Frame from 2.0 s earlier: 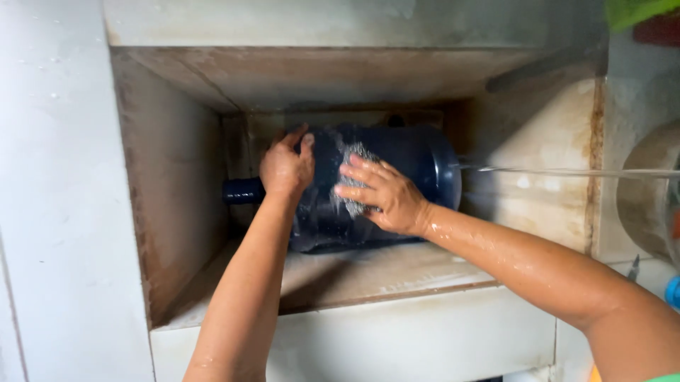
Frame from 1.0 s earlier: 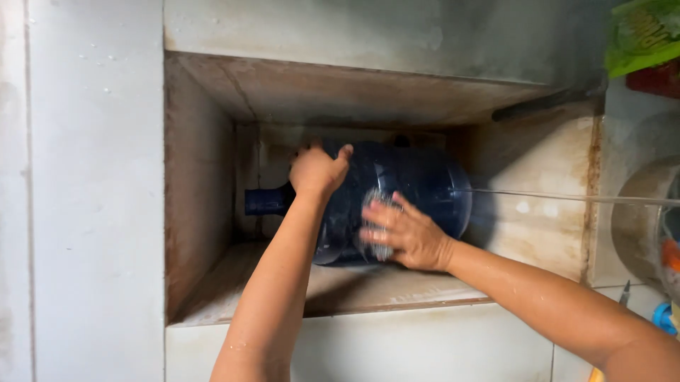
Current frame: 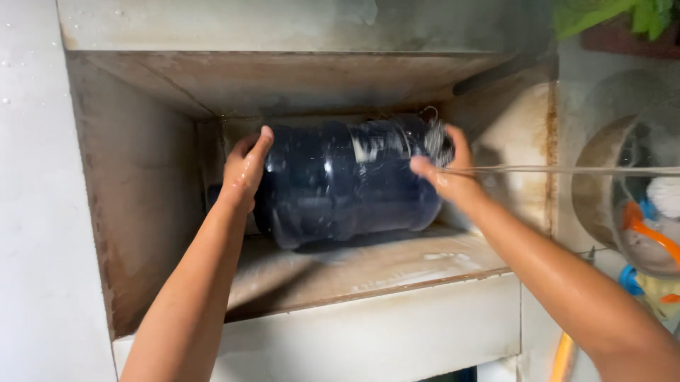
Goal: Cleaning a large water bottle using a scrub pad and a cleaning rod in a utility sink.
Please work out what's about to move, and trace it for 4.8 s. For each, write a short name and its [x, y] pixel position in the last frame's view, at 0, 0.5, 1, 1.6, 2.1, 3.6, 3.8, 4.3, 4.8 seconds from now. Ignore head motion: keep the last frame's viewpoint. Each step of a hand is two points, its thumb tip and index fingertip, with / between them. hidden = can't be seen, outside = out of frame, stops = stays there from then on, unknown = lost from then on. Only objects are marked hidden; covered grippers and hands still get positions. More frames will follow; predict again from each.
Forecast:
large dark blue water bottle: [340, 183] [339, 184] [327, 192] [323, 195] [330, 194] [335, 177] [334, 174] [328, 177] [320, 179]
steel wool scrub pad: [437, 143] [389, 134] [345, 125] [333, 151] [297, 152] [419, 153] [404, 131] [363, 110] [332, 105]
left hand: [275, 132]/[267, 136] [337, 166]/[314, 140] [321, 173]/[300, 148] [272, 149]/[259, 141] [263, 151]/[258, 141] [320, 155]/[274, 119] [317, 151]/[273, 119] [308, 147]/[269, 119] [289, 144]/[256, 119]
right hand: [412, 163]/[436, 129] [391, 128]/[401, 122] [336, 127]/[348, 120] [333, 173]/[331, 153] [302, 178]/[298, 152] [402, 154]/[415, 138] [390, 138]/[406, 136] [359, 117]/[366, 114] [318, 115]/[331, 105]

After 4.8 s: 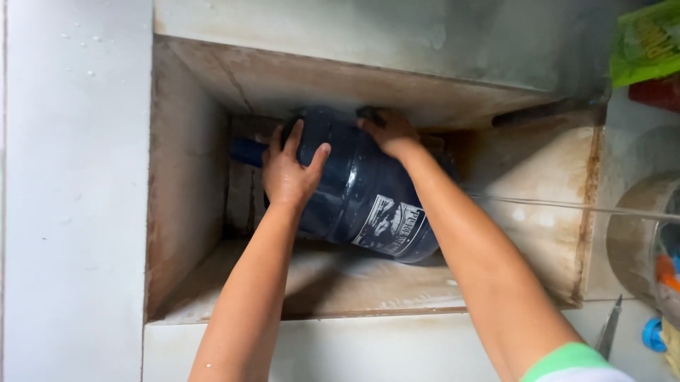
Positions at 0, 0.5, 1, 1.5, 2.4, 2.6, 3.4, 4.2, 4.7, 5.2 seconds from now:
large dark blue water bottle: [351, 186] [350, 190] [357, 191] [357, 200] [356, 203] [354, 203] [363, 206] [355, 201] [356, 196] [357, 188]
steel wool scrub pad: [370, 116] [339, 127] [450, 154] [437, 147] [377, 211] [376, 136] [317, 244] [393, 136] [448, 219] [381, 188]
left hand: [326, 147]/[297, 118] [297, 131]/[297, 121] [317, 148]/[283, 122] [356, 163]/[326, 147] [315, 140]/[296, 131] [316, 139]/[307, 136] [298, 123]/[305, 141] [308, 132]/[304, 144] [339, 153]/[297, 125] [333, 136]/[308, 117]
right hand: [356, 124]/[368, 115] [326, 140]/[333, 123] [422, 149]/[437, 137] [418, 158]/[433, 140] [373, 225]/[363, 204] [365, 140]/[374, 132] [330, 262]/[311, 261] [379, 139]/[390, 126] [430, 233]/[451, 192] [371, 202]/[369, 181]

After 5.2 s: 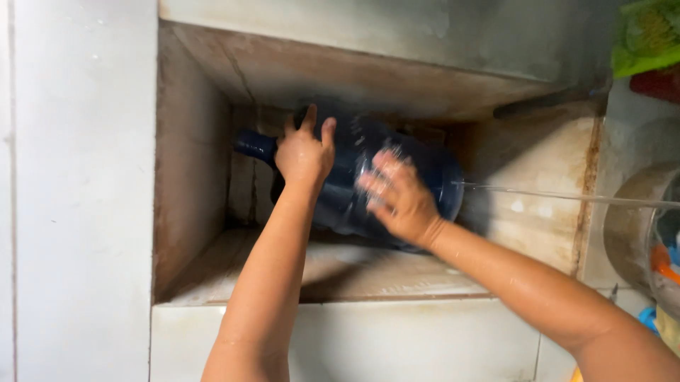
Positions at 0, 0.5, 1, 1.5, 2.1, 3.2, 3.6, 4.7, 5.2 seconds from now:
large dark blue water bottle: [359, 178] [357, 176] [356, 180] [401, 170] [386, 198] [374, 209] [349, 226] [361, 201] [372, 207]
steel wool scrub pad: [382, 178] [346, 201] [376, 198] [424, 194] outside [409, 139] [289, 166] [435, 90] [409, 121]
left hand: [335, 127]/[310, 108] [312, 126]/[305, 113] [319, 140]/[269, 119] [315, 134]/[317, 161] [373, 181]/[378, 119] [354, 185]/[337, 118] [330, 186]/[274, 111] [346, 172]/[308, 109] [361, 152]/[341, 99]
right hand: [373, 192]/[371, 171] [346, 221]/[326, 201] [456, 147]/[435, 167] [401, 208]/[442, 155] outside [379, 157]/[400, 122] [318, 140]/[317, 128] [410, 84]/[435, 78] [393, 153]/[435, 112]

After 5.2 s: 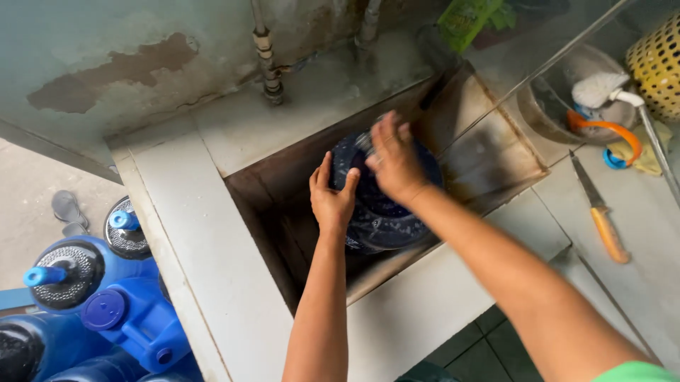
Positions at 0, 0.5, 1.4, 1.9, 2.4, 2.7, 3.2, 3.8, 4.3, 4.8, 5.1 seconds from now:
large dark blue water bottle: [382, 196] [379, 184] [388, 200] [384, 188] [392, 199] [387, 195] [385, 192] [374, 199] [386, 177] [412, 182] [373, 198]
steel wool scrub pad: [370, 140] [370, 212] [344, 140] [333, 159] [362, 121] [368, 115] [358, 117] [318, 152] [375, 142] [429, 120] hidden
left hand: [356, 171]/[328, 153] [340, 159]/[314, 142] [374, 194]/[327, 177] [372, 188]/[320, 185] [380, 195]/[334, 178] [381, 189]/[332, 180] [372, 188]/[327, 181] [347, 185]/[321, 167] [358, 157]/[334, 142] [370, 158]/[356, 141] [312, 192]/[328, 190]
right hand: [373, 161]/[378, 127] [381, 214]/[369, 194] [343, 148]/[348, 145] [327, 163]/[332, 138] [342, 135]/[358, 126] [342, 129]/[357, 120] [331, 128]/[352, 124] [311, 154]/[323, 136] [381, 173]/[378, 149] [411, 126]/[425, 122] [427, 136]/[404, 160]

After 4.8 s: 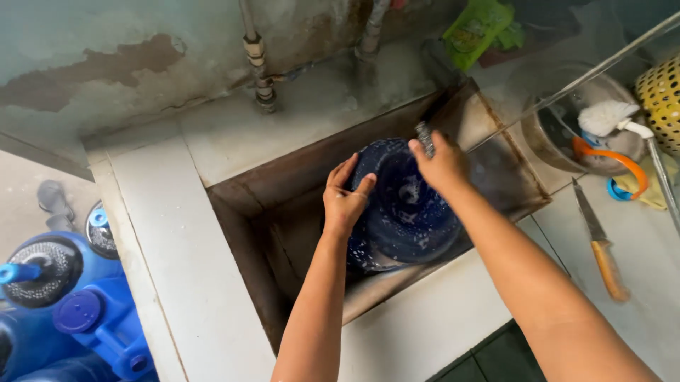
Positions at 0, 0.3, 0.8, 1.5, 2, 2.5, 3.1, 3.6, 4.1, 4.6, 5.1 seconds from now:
large dark blue water bottle: [404, 204] [363, 215] [391, 190] [463, 137] [428, 137] [427, 143] [439, 191] [406, 185] [405, 192] [407, 188] [432, 193]
steel wool scrub pad: [425, 139] hidden hidden hidden hidden [415, 212] [455, 138] [432, 144] [423, 127] [445, 159] [542, 123]
long cleaning rod with white brush head and red handle: [659, 164] [659, 164] [659, 164] [659, 164] [659, 164] [659, 164] [659, 164] [659, 164] [659, 164] [659, 164] outside
left hand: [361, 176]/[348, 157] [300, 204]/[317, 202] [319, 169]/[334, 172] [497, 74]/[439, 47] [453, 115]/[447, 91] [347, 107]/[322, 113] [485, 136]/[472, 143] [418, 106]/[419, 128] [429, 127]/[433, 138] [438, 132]/[434, 143] [485, 169]/[464, 151]
right hand: [406, 145]/[421, 141] [422, 155]/[397, 177] [462, 156]/[440, 166] [501, 160]/[475, 145] [429, 183]/[405, 166] [442, 191]/[428, 176] [498, 131]/[470, 134] [450, 135]/[444, 135] [435, 124]/[430, 132] [466, 143]/[457, 151] [626, 100]/[629, 100]

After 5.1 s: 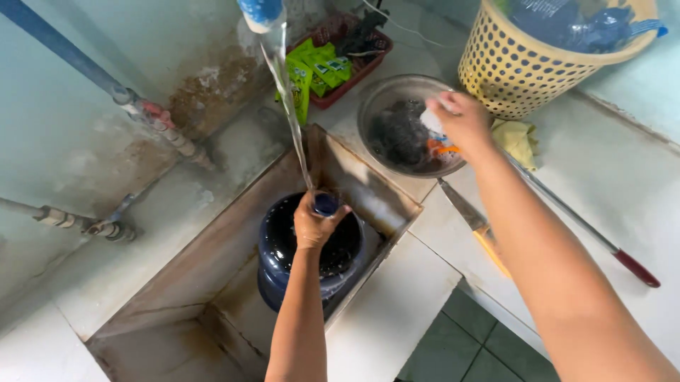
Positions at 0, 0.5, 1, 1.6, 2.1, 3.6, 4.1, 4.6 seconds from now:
large dark blue water bottle: [310, 249] [304, 251] [304, 260] [287, 277] [276, 273] outside outside outside
long cleaning rod with white brush head and red handle: [547, 193] [565, 191] [433, 173] [363, 250] [334, 222] [382, 362] [392, 375] [383, 370]
left hand: [349, 208]/[327, 197] [332, 208]/[315, 199] [338, 220]/[322, 205] [348, 235]/[332, 221] [333, 250]/[322, 230] outside outside outside
right hand: [436, 103]/[446, 97] [497, 150]/[501, 149] [475, 184]/[472, 175] [401, 252]/[422, 247] [362, 237]/[347, 185] outside outside outside

